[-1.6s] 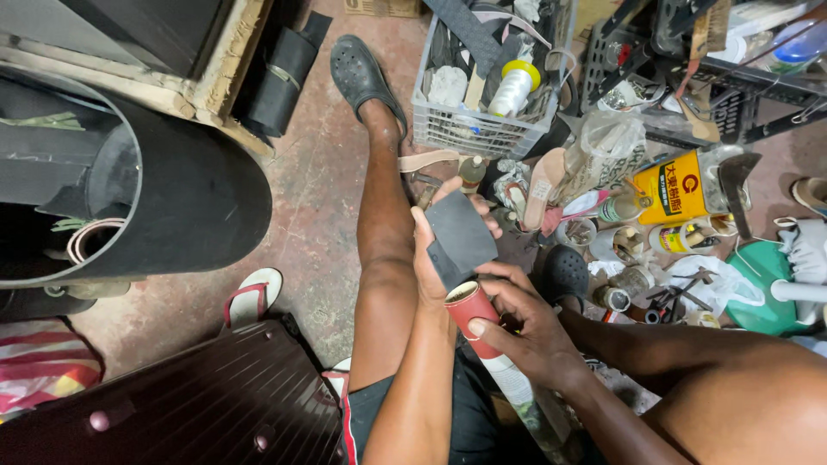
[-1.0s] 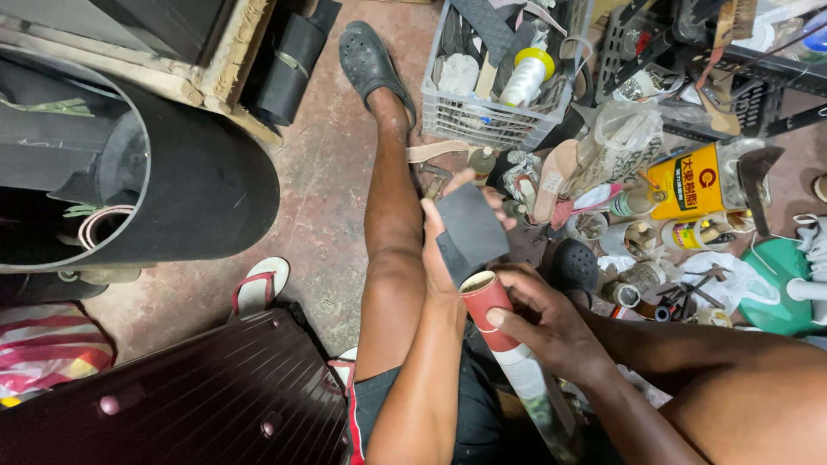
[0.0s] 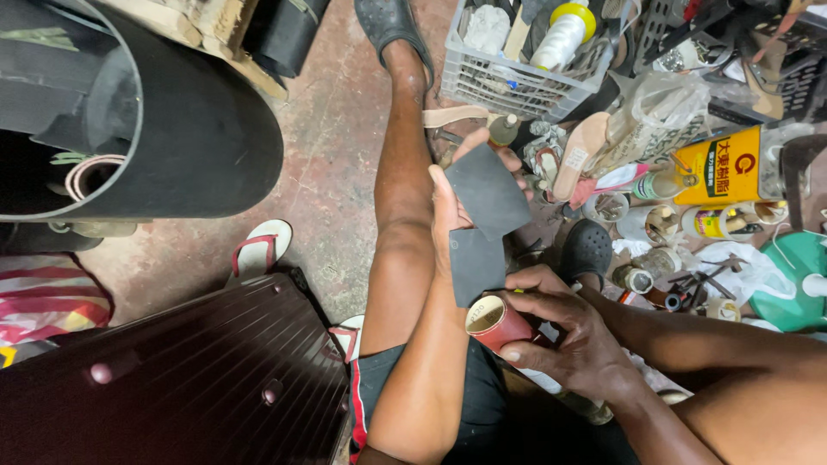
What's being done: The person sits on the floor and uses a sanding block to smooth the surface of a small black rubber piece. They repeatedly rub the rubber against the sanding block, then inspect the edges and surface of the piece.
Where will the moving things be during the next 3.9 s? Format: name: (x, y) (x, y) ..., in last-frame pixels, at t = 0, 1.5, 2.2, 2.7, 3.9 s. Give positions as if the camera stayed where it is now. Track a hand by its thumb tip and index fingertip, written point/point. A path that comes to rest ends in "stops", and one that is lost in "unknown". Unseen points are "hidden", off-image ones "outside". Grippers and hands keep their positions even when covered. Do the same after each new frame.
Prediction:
sandpaper-wrapped sanding tube: (532, 362) (595, 354) (590, 345) (568, 332) (561, 329)
small black rubber piece: (488, 190) (526, 219) (539, 208) (516, 206) (512, 204)
small black rubber piece: (477, 265) (549, 256) (487, 209) (491, 198) hidden
left hand: (428, 169)/(484, 132) (530, 245)/(549, 199) (519, 206)/(517, 171) (506, 195)/(518, 163) (484, 183)/(527, 155)
right hand: (504, 361)/(495, 304) (647, 289)/(556, 282) (640, 255)/(569, 251) (576, 267)/(557, 245) (522, 275)/(549, 237)

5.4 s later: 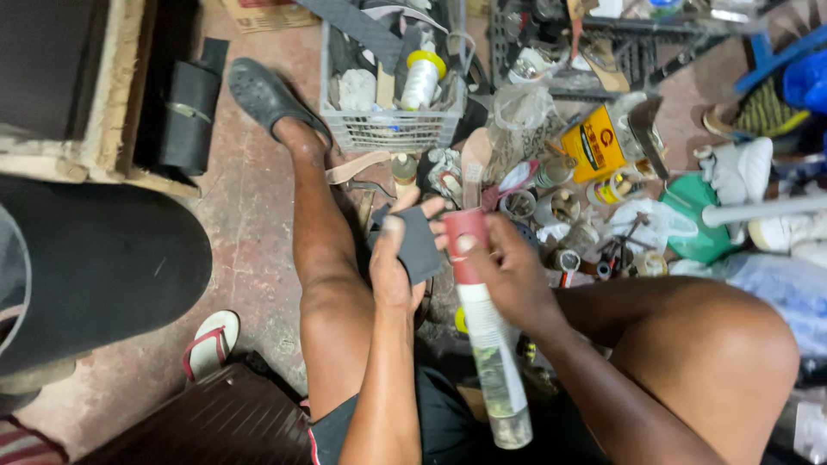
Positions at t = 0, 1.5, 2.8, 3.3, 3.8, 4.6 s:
sandpaper-wrapped sanding tube: (487, 329) (494, 329) (494, 337) (498, 326) (504, 309) (745, 393)
small black rubber piece: (416, 243) (439, 243) (431, 246) (435, 254) (449, 258) (385, 246)
left hand: (389, 222)/(414, 194) (436, 242)/(449, 229) (436, 259)/(444, 225) (441, 269)/(436, 228) (455, 271)/(446, 229) (357, 214)/(366, 205)
right hand: (461, 248)/(459, 240) (464, 242)/(475, 225) (468, 258)/(467, 239) (474, 255)/(473, 223) (476, 252)/(478, 216) (722, 220)/(717, 193)

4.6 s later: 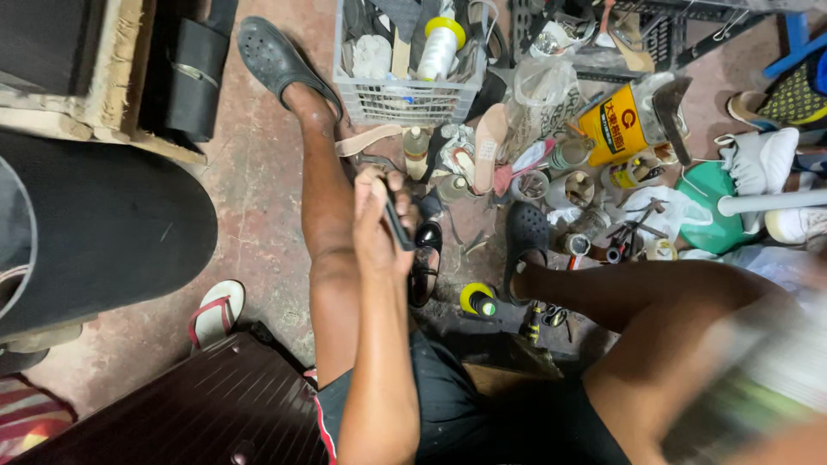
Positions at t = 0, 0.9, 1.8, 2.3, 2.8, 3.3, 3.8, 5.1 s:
sandpaper-wrapped sanding tube: (756, 381) hidden hidden (586, 322) stops
small black rubber piece: (397, 220) (403, 216) (460, 223) (486, 196) (471, 202) (466, 205) (477, 202) (406, 186)
small black rubber piece: hidden hidden hidden (436, 237) (417, 230) hidden hidden hidden
left hand: (370, 186)/(378, 177) (368, 180)/(400, 158) (422, 189)/(459, 162) (421, 194)/(442, 176) (450, 218)/(445, 206) (458, 215)/(460, 210) (460, 210)/(462, 193) (398, 190)/(400, 184)
right hand: (755, 204)/(751, 176) (589, 270)/(602, 263) (501, 231)/(517, 185) (500, 202)/(502, 200) (492, 209)/(473, 191) (486, 201)/(490, 204) (506, 186)/(510, 196) (727, 207)/(709, 201)

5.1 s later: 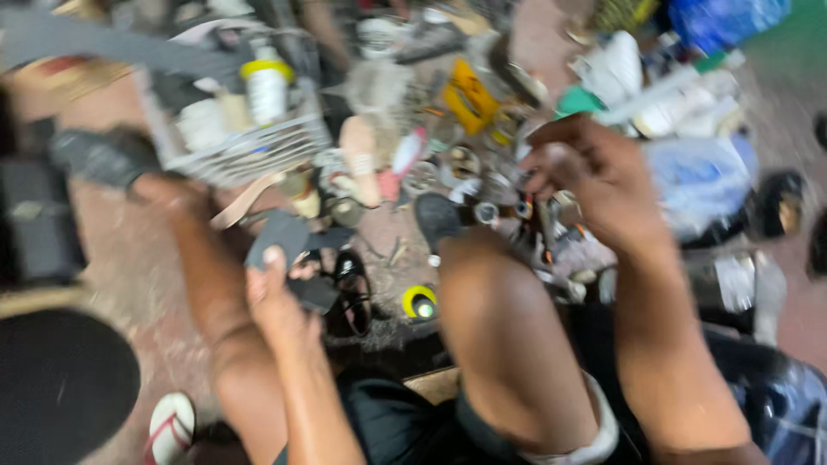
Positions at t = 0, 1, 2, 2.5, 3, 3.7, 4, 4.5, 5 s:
small black rubber piece: (280, 242) (353, 231) (336, 232) (303, 261) (337, 245) (388, 256) (383, 245) (408, 236) (386, 257)
small black rubber piece: hidden hidden (359, 288) (330, 316) (347, 314) hidden hidden hidden hidden
broad curved-blade knife: (514, 70) (509, 63) (606, 83) (395, 73) (396, 157) (448, 190) (484, 214) (484, 238) (437, 269)
left hand: (272, 250)/(275, 241) (341, 238)/(343, 225) (317, 249)/(328, 234) (288, 275)/(292, 254) (290, 279)/(318, 244) (396, 252)/(400, 238) (391, 239)/(398, 230) (421, 236)/(435, 228) (404, 261)/(415, 263)
right hand: (551, 153)/(538, 151) (516, 88)/(538, 57) (589, 159)/(562, 174) (381, 185)/(369, 173) (370, 231)/(382, 233) (433, 244)/(424, 241) (461, 237)/(446, 225) (454, 244)/(442, 231) (467, 274)/(440, 235)

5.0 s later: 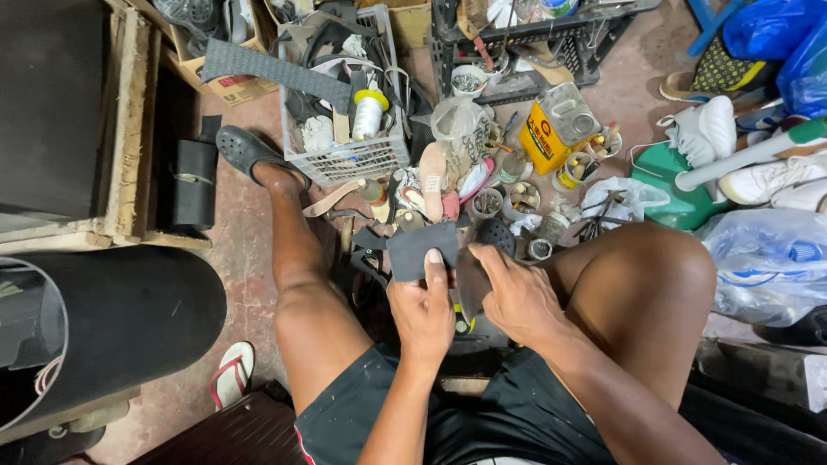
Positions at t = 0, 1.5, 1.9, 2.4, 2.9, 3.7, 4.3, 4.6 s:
small black rubber piece: (423, 251) (419, 259) (428, 261) (426, 262) (423, 264) (417, 265) (424, 275) (431, 272)
broad curved-blade knife: (470, 278) (462, 285) (471, 282) (471, 267) (469, 277) (463, 294) (470, 271) (486, 261)
left hand: (435, 255)/(447, 262) (431, 263)/(443, 258) (439, 266)/(446, 255) (442, 267)/(459, 271) (441, 270)/(456, 265) (433, 271)/(447, 281) (447, 281)/(458, 281) (450, 281)/(461, 282)
right hand: (496, 288)/(476, 247) (490, 296)/(472, 252) (495, 292)/(481, 248) (493, 281)/(490, 241) (493, 285)/(482, 244) (492, 294)/(474, 254) (496, 280)/(485, 240) (505, 271)/(495, 231)

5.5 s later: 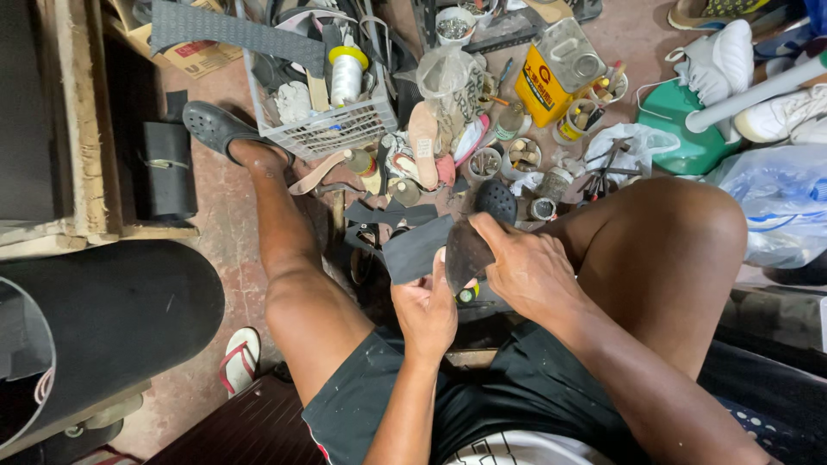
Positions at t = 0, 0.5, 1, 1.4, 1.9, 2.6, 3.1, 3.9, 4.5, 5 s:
small black rubber piece: (417, 248) (420, 249) (413, 253) (413, 254) (417, 248) (447, 263) (418, 245) (412, 257) stops
broad curved-blade knife: (465, 254) (465, 236) (456, 261) (460, 256) (522, 201) (500, 223) (464, 257) (453, 269) (455, 272) (450, 249)
left hand: (446, 256)/(453, 247) (452, 257)/(459, 253) (441, 258)/(447, 251) (439, 259)/(445, 251) (437, 255)/(448, 255) (436, 268)/(433, 251) (424, 247)/(425, 240) (427, 258)/(427, 249) (428, 263)/(432, 262) (427, 263)/(433, 255)
right hand: (495, 262)/(477, 221) (483, 251)/(486, 212) (486, 264)/(468, 224) (487, 264)/(470, 225) (484, 228)/(473, 228) (461, 252)/(462, 249) (490, 266)/(469, 221) (488, 265)/(460, 226) (490, 269)/(468, 237) (473, 257)/(480, 227)

